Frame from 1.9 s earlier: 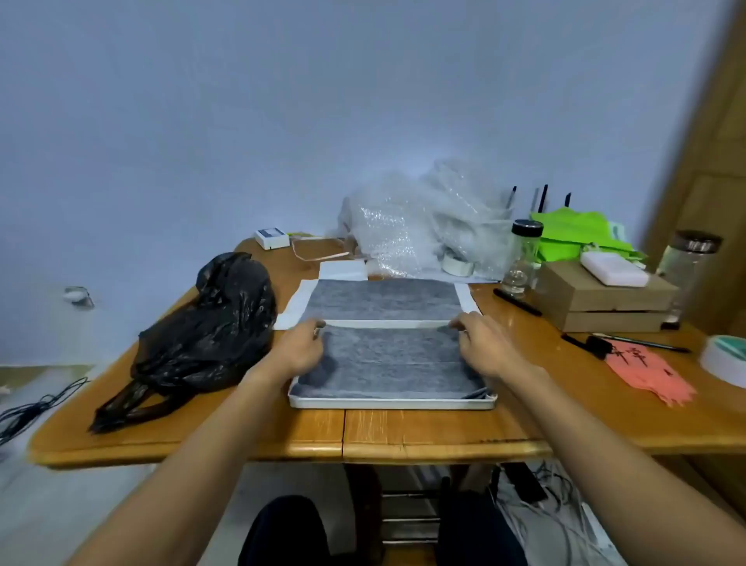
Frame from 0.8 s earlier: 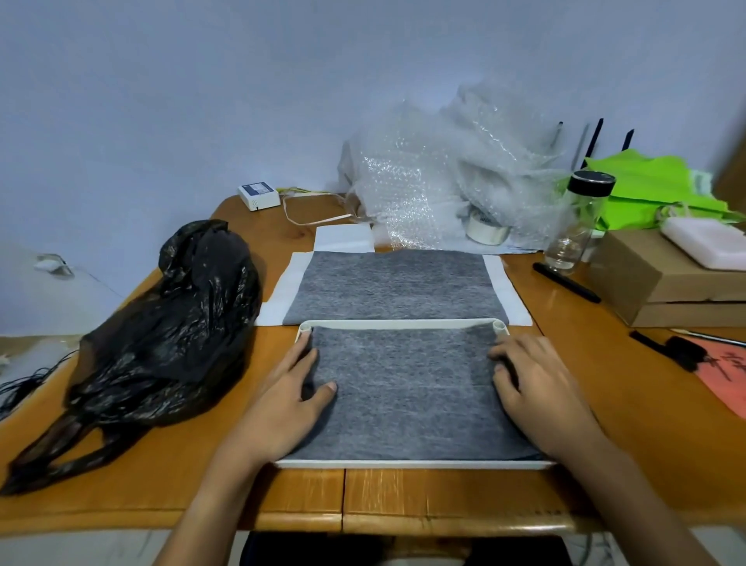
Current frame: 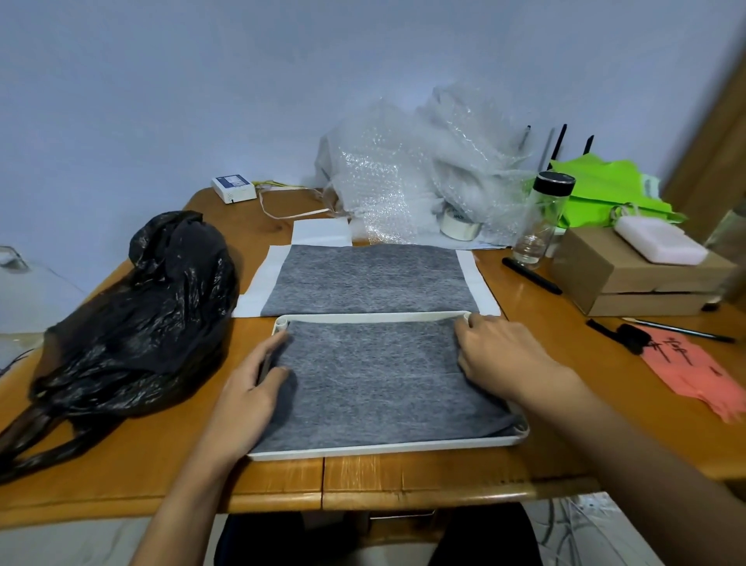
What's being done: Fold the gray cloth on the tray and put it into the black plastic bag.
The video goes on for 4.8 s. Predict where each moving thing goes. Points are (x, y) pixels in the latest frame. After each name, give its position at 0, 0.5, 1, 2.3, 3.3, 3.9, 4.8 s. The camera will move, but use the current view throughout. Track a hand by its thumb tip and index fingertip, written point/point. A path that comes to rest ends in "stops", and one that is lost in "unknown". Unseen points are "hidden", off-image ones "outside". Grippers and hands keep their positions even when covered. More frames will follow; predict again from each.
gray cloth with white edges: (380, 385) (380, 385) (380, 385) (387, 381) (372, 382) (317, 390) (319, 385)
left hand: (284, 363)/(293, 329) (289, 363)/(293, 329) (290, 364)/(293, 329) (291, 363)/(293, 329) (329, 411)/(311, 348) (264, 353)/(276, 332) (248, 338)/(286, 340)
right hand: (455, 339)/(458, 324) (472, 337)/(463, 322) (452, 319)/(450, 308) (467, 317)/(475, 335) (418, 323)/(420, 344) (306, 339)/(336, 348) (267, 375)/(281, 400)

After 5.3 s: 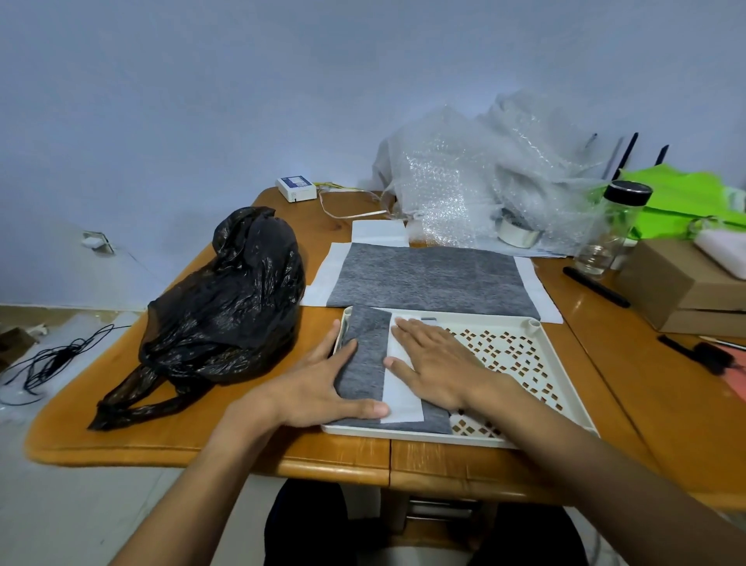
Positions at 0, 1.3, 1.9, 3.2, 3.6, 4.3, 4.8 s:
gray cloth with white edges: (389, 373) (387, 371) (388, 362) (452, 308) (450, 306) (467, 298) (462, 303)
left hand: (388, 409)/(357, 336) (399, 396)/(378, 320) (373, 339)/(368, 305) (433, 299)/(436, 294) (427, 295)/(432, 285) (433, 284)/(423, 300) (436, 305)/(428, 295)
right hand: (388, 359)/(391, 324) (429, 338)/(436, 351) (401, 347)/(404, 348) (479, 303)/(468, 301) (466, 309)/(454, 304) (467, 312)/(467, 297) (483, 298)/(476, 294)

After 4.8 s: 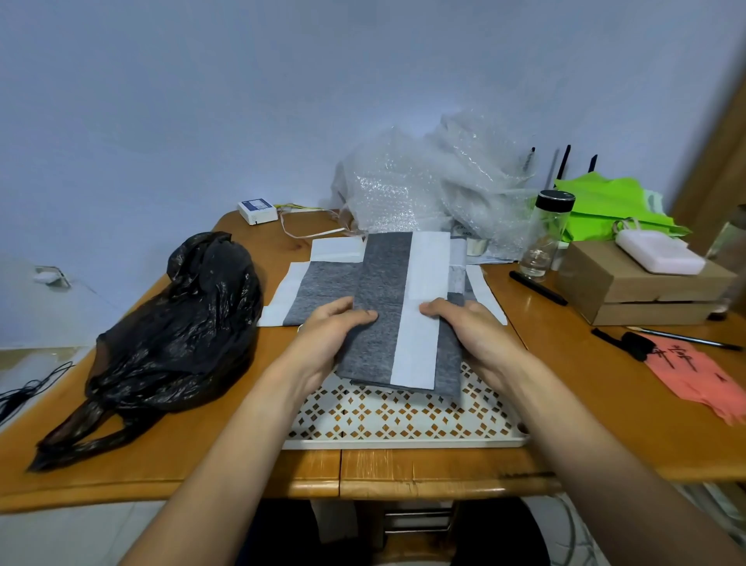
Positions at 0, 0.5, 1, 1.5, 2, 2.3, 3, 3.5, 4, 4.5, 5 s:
gray cloth with white edges: (403, 313) (402, 317) (407, 299) (394, 312) (385, 309) (370, 317) (392, 359) (392, 333) (393, 334) (390, 330) (379, 316)
left hand: (378, 317)/(372, 307) (358, 327)/(363, 332) (377, 333)/(374, 301) (367, 332)/(361, 318) (351, 299)/(348, 303) (347, 295)/(333, 288) (391, 338)/(394, 340) (386, 323)/(384, 325) (365, 337)/(366, 319) (354, 336)/(365, 315) (348, 326)/(362, 306)
right hand: (420, 307)/(416, 303) (431, 304)/(425, 305) (440, 317)/(429, 303) (434, 322)/(423, 341) (409, 343)/(405, 349) (423, 313)/(434, 290) (423, 315)/(419, 319) (405, 332)/(401, 334) (415, 341)/(403, 334) (412, 342)/(400, 339) (402, 326)/(388, 322)

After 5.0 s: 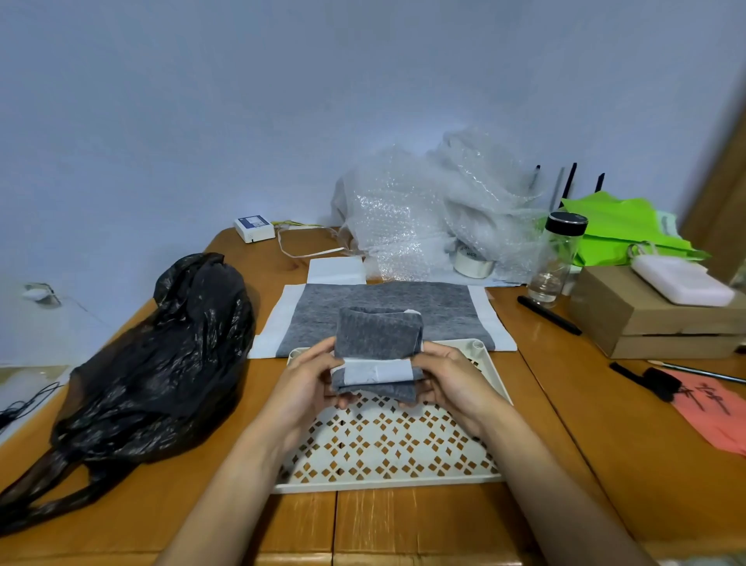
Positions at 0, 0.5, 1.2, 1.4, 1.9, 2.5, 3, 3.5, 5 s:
gray cloth with white edges: (379, 351) (378, 366) (383, 373) (383, 364) (327, 359) (207, 378) (182, 383) (259, 326) (161, 379)
black plastic bag: (157, 369) (157, 369) (157, 369) (157, 369) (157, 369) (157, 369) (167, 369) (181, 348) (169, 344)
left hand: (345, 363)/(360, 340) (342, 368)/(364, 354) (370, 375)/(374, 363) (374, 374)/(361, 325) (298, 337)/(302, 329) (69, 385)/(83, 371) (69, 470)/(42, 434) (11, 463)/(27, 436) outside
right hand: (404, 363)/(388, 358) (409, 367)/(384, 358) (418, 359)/(388, 364) (413, 338)/(388, 355) (323, 375)/(321, 358) (203, 398)/(206, 395) (176, 399)/(181, 394) (248, 334)/(247, 337) (159, 387)/(180, 357)

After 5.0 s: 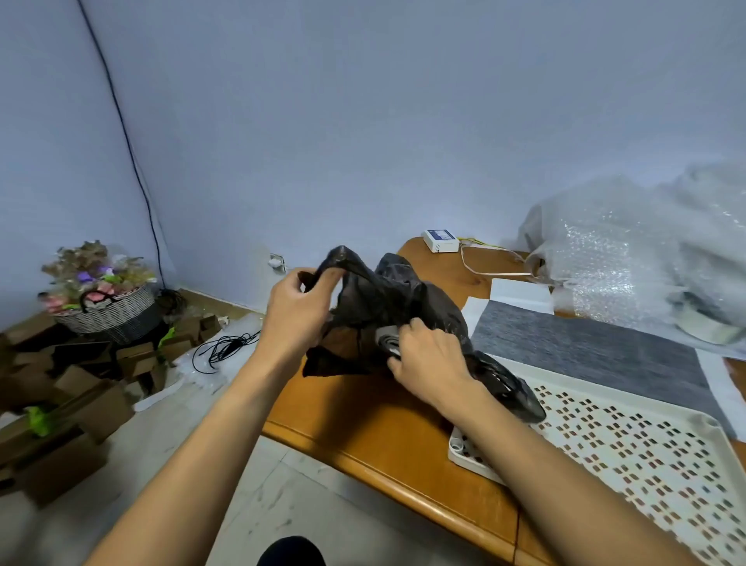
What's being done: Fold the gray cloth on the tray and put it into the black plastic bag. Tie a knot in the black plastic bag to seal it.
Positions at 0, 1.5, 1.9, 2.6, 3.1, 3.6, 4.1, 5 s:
black plastic bag: (402, 320) (451, 330) (434, 322) (400, 353) (406, 347) (420, 335) (396, 324) (375, 346)
left hand: (338, 263)/(330, 290) (398, 288)/(420, 285) (378, 265)/(396, 280) (365, 318)/(368, 321) (394, 363)/(393, 351) (417, 338)/(411, 325) (376, 284)/(393, 275) (368, 275)/(383, 279)
right hand: (390, 350)/(403, 333) (410, 312)/(400, 303) (385, 326)/(382, 316) (456, 334)/(470, 308) (511, 365)/(517, 380) (519, 325)/(515, 347) (424, 268)/(413, 287) (425, 300)/(409, 311)

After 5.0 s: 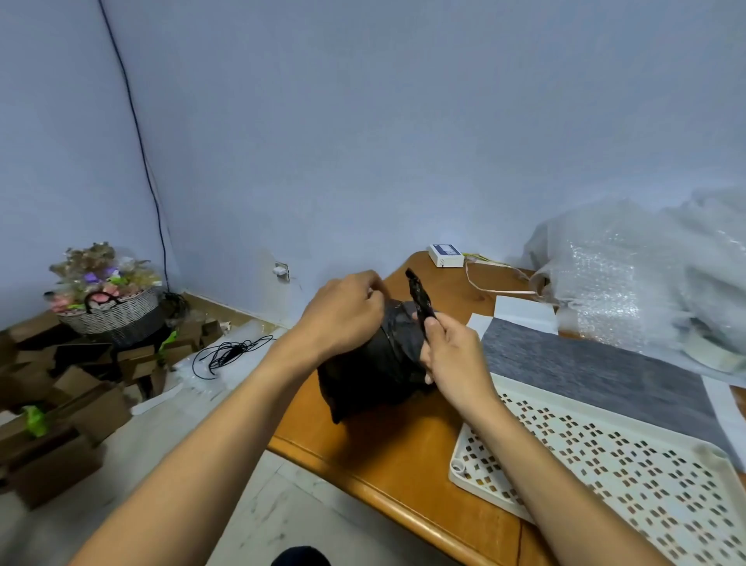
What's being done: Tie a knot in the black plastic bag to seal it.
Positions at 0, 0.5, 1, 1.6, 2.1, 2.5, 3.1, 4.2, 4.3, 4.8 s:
black plastic bag: (378, 361) (385, 384) (412, 347) (395, 350) (399, 369) (400, 374) (399, 368) (394, 365) (396, 367) (397, 372)
left hand: (375, 290)/(389, 295) (447, 315)/(457, 312) (420, 367)/(404, 317) (400, 335)/(402, 340) (395, 343)/(398, 369) (389, 325)/(414, 342) (367, 324)/(368, 336) (317, 323)/(333, 351) (326, 335)/(347, 377) (406, 446)/(387, 381)
right hand: (430, 317)/(414, 327) (370, 348)/(368, 357) (426, 297)/(417, 321) (392, 309)/(388, 361) (400, 350)/(394, 365) (414, 361)/(401, 328) (440, 356)/(422, 355) (507, 306)/(469, 328) (505, 300)/(462, 336) (414, 387)/(409, 395)

